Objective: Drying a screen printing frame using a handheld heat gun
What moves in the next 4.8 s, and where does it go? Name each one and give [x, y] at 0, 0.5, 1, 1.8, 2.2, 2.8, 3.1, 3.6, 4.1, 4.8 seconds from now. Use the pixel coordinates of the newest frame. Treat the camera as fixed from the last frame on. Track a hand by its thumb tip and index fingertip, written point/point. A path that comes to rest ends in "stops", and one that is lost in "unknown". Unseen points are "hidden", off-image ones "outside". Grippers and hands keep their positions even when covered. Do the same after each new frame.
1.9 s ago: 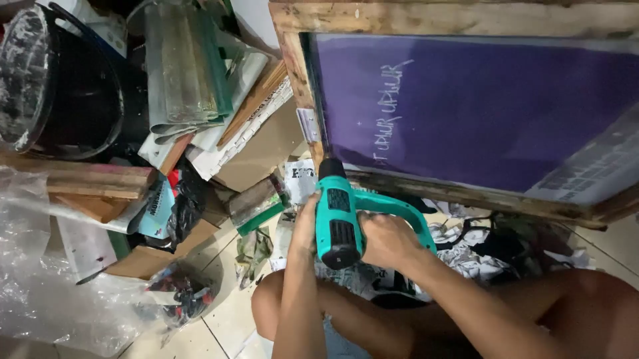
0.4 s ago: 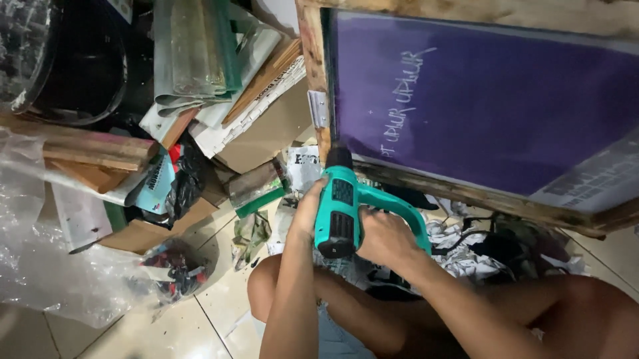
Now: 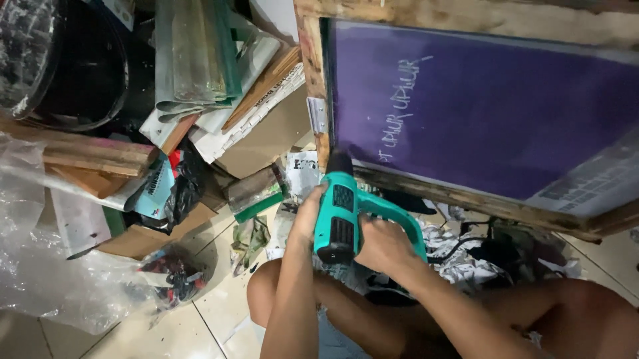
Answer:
left hand: [333, 182]/[337, 190] [334, 177]/[332, 177] [331, 178]/[332, 181] [332, 183]/[331, 189] [336, 187]/[338, 195] [335, 178]/[331, 176] [336, 183]/[334, 188] [336, 183]/[325, 181] [346, 184]/[337, 191] [341, 181]/[332, 183]
right hand: [352, 241]/[360, 231] [356, 242]/[361, 225] [354, 245]/[361, 225] [350, 241]/[359, 234] [347, 243]/[357, 249] [353, 245]/[360, 224] [353, 246]/[362, 235] [356, 248]/[362, 226] [347, 239]/[363, 254] [353, 246]/[363, 232]

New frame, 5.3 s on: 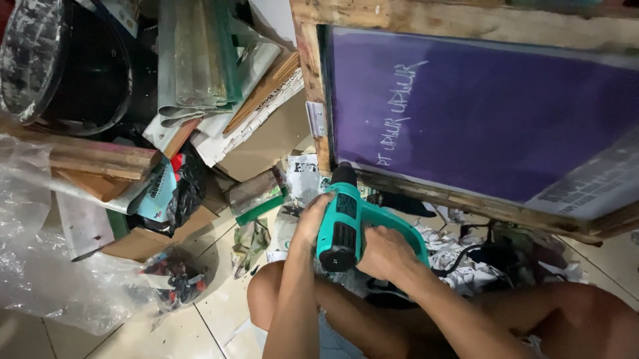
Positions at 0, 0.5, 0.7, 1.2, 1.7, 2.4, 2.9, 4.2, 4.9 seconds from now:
teal heat gun: [343, 219] [342, 208] [342, 211] [342, 212] [345, 216] [361, 211] stops
left hand: [341, 189]/[333, 192] [333, 191]/[327, 177] [338, 190]/[329, 179] [338, 187]/[331, 182] [351, 182]/[330, 184] [336, 179]/[335, 181] [328, 184]/[333, 185] [323, 189]/[329, 193] [328, 188]/[334, 188]
right hand: [346, 246]/[362, 254] [359, 247]/[366, 218] [360, 252]/[364, 223] [360, 254]/[362, 228] [367, 251]/[368, 233] [353, 247]/[367, 227] [354, 253]/[368, 232] [361, 252]/[374, 237] [351, 248]/[368, 234]

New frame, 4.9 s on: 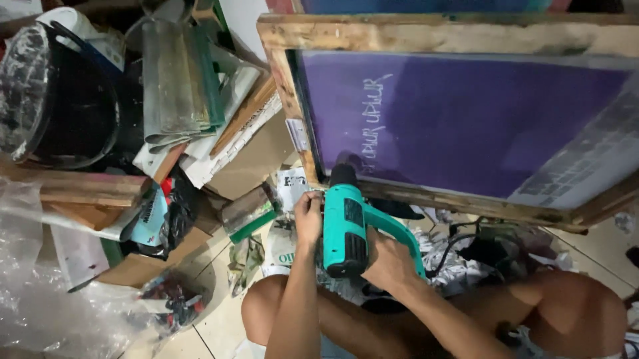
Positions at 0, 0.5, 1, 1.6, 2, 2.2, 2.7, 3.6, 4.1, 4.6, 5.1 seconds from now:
teal heat gun: [347, 221] [346, 222] [348, 223] [341, 227] [340, 226] [343, 231] [345, 230] [349, 224] [337, 231] [335, 226] [339, 223]
left hand: [317, 197]/[323, 197] [316, 192]/[322, 199] [316, 194]/[322, 196] [301, 196]/[307, 194] [300, 196]/[306, 192] [301, 196]/[307, 191] [307, 195]/[314, 193] [310, 194]/[318, 192] [303, 196]/[309, 195] [300, 198]/[307, 197] [310, 198]/[313, 208]
right hand: [340, 254]/[357, 238] [348, 254]/[358, 239] [348, 254]/[357, 238] [347, 260]/[360, 245] [345, 261]/[358, 243] [348, 265]/[364, 253] [347, 262]/[362, 249] [343, 260]/[362, 240] [340, 262]/[355, 251] [341, 252]/[357, 258] [339, 250]/[344, 240]

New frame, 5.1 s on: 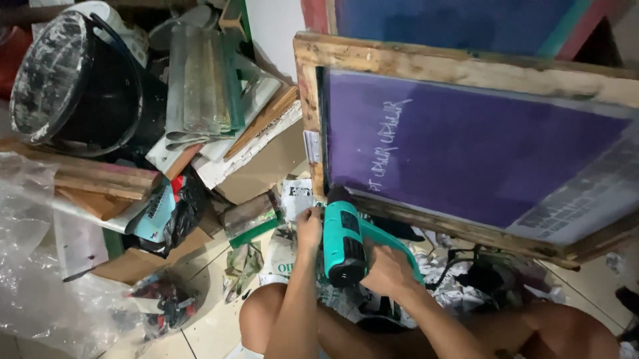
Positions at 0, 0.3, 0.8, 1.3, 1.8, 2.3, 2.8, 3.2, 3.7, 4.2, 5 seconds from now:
teal heat gun: [346, 237] [347, 238] [348, 224] [353, 216] [356, 218] [354, 230] [358, 246] [358, 239] [357, 245] [370, 244] [367, 240]
left hand: [316, 211]/[318, 220] [319, 209]/[325, 216] [323, 193]/[328, 191] [320, 200]/[327, 183] [317, 204]/[330, 190] [321, 205]/[333, 203] [352, 214]/[333, 213] [349, 217]/[328, 199] [338, 210]/[349, 208] [346, 216]/[363, 218] [361, 211]/[362, 194]
right hand: [345, 264]/[349, 255] [354, 267]/[356, 253] [337, 264]/[362, 230] [354, 254]/[365, 224] [358, 248]/[355, 218] [368, 268]/[384, 263] [385, 277]/[378, 253] [394, 260]/[383, 244] [371, 286]/[376, 258] [372, 282]/[381, 224] [380, 241]/[386, 268]

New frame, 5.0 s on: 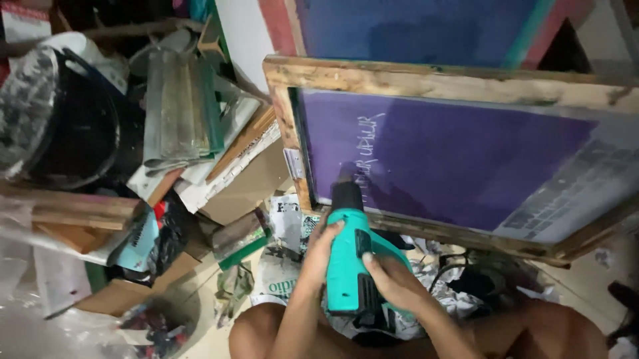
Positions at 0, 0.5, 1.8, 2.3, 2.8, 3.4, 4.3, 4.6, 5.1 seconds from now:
teal heat gun: [351, 251] [360, 233] [362, 239] [355, 235] [347, 242] [353, 237] [349, 241] [358, 236] [358, 233]
left hand: [343, 223]/[344, 206] [335, 212]/[346, 201] [334, 227]/[341, 215] [328, 227]/[333, 216] [319, 224]/[329, 218] [320, 225]/[329, 221] [340, 209]/[346, 209] [347, 205]/[356, 215] [365, 206]/[343, 202]
right hand: [364, 252]/[373, 279] [392, 247]/[358, 232] [390, 246]/[369, 233] [381, 243]/[357, 230] [375, 245]/[348, 234] [376, 248]/[353, 243] [370, 285]/[365, 259] [386, 274]/[390, 240] [363, 280]/[375, 248]

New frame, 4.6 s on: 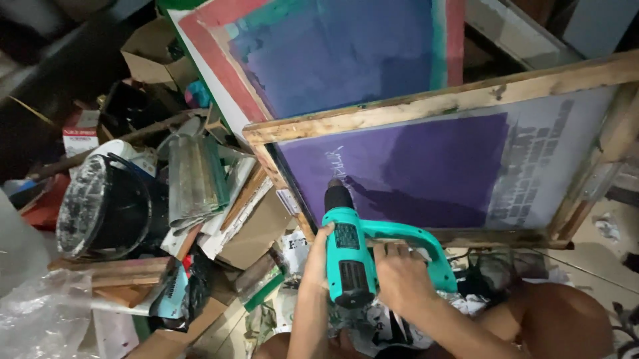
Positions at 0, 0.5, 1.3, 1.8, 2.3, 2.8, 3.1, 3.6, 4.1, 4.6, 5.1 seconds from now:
teal heat gun: [349, 249] [347, 245] [349, 239] [350, 232] [352, 236] [344, 230] [343, 232] [355, 246] [356, 254] [345, 263] [351, 267]
left hand: [333, 224]/[344, 232] [341, 219]/[331, 222] [317, 227]/[326, 217] [313, 234]/[323, 225] [330, 237]/[338, 232] [331, 232]/[333, 229] [329, 232]/[328, 231] [331, 244]/[334, 242] [329, 241]/[334, 249] [330, 234]/[334, 239] [338, 248]/[351, 251]
right hand: [383, 280]/[380, 248] [360, 288]/[366, 257] [333, 301]/[348, 270] [327, 295]/[341, 268] [333, 293]/[347, 271] [336, 284]/[350, 266] [334, 285]/[347, 269] [344, 293]/[356, 280] [346, 296]/[359, 287] [346, 296]/[358, 291] [381, 314]/[376, 274]

